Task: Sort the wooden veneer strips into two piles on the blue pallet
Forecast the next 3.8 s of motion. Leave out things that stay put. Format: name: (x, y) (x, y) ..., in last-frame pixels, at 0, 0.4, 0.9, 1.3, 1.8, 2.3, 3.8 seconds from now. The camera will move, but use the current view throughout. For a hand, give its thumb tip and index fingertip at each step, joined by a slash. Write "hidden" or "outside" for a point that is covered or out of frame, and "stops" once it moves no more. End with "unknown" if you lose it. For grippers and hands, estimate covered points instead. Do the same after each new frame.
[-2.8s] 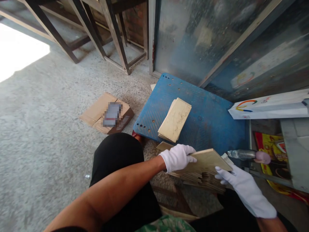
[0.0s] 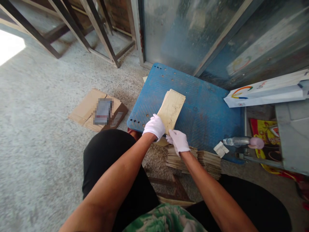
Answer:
pale wooden veneer strip: (171, 111) (171, 111) (170, 122) (183, 134) (193, 146) (187, 151) (165, 144)
left hand: (161, 126)/(157, 115) (163, 124)/(157, 115) (164, 111)/(160, 110) (182, 122)/(178, 125) (187, 141)/(185, 141) (175, 150)/(177, 148) (164, 130)/(162, 125)
right hand: (169, 130)/(168, 132) (167, 125)/(168, 132) (173, 140)/(174, 147) (180, 157)/(177, 155) (210, 146)/(208, 138) (196, 157)/(194, 152) (168, 144)/(167, 144)

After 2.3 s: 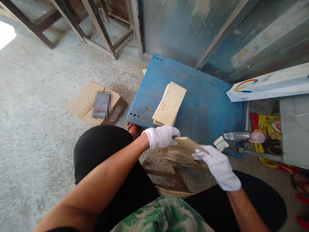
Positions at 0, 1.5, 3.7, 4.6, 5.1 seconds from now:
pale wooden veneer strip: (187, 145) (165, 138) hidden hidden hidden
pale wooden veneer strip: (170, 104) (170, 104) (176, 125) (187, 141) (169, 146)
left hand: (175, 144)/(177, 142) (164, 123)/(162, 119) (178, 111)/(177, 111) (185, 143)/(185, 141) (161, 134)/(165, 133)
right hand: (196, 151)/(194, 146) (168, 138)/(167, 138) unknown

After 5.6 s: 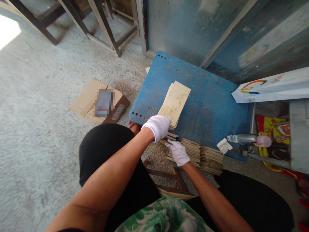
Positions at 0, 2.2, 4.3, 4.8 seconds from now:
left hand: (168, 130)/(168, 126) (172, 123)/(168, 122) unknown

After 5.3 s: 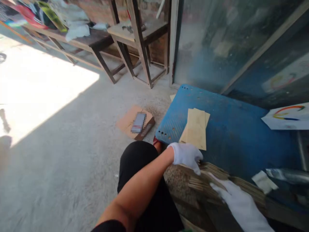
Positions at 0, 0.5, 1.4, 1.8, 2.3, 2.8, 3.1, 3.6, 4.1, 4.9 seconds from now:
pale wooden veneer strip: (203, 174) (187, 168) hidden hidden hidden hidden hidden hidden hidden hidden
pale wooden veneer strip: (196, 129) (196, 129) (196, 129) (200, 127) (200, 126) (201, 134) (206, 146) (216, 156) (217, 164) (190, 162)
left hand: (200, 173)/(202, 165) (192, 148)/(188, 146) (191, 141)/(188, 140) (192, 142)/(190, 141) (193, 141)/(192, 140) (191, 127)/(186, 126) (197, 127)/(200, 130) (212, 142)/(213, 145) (215, 158)/(217, 160) (202, 144)/(203, 140)

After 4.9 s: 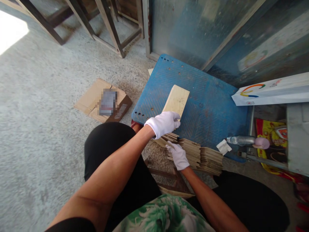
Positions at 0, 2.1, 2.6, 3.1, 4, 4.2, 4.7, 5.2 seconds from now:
pale wooden veneer strip: (175, 104) (178, 104) (180, 105) (185, 116) (199, 154) (192, 160) (164, 155) (163, 146)
left hand: (178, 124)/(179, 121) (170, 125)/(166, 117) (176, 131)/(173, 119) (176, 114)/(172, 113) (193, 145)/(193, 142) (190, 152)/(192, 149) (178, 131)/(179, 131) (180, 128)/(179, 130)

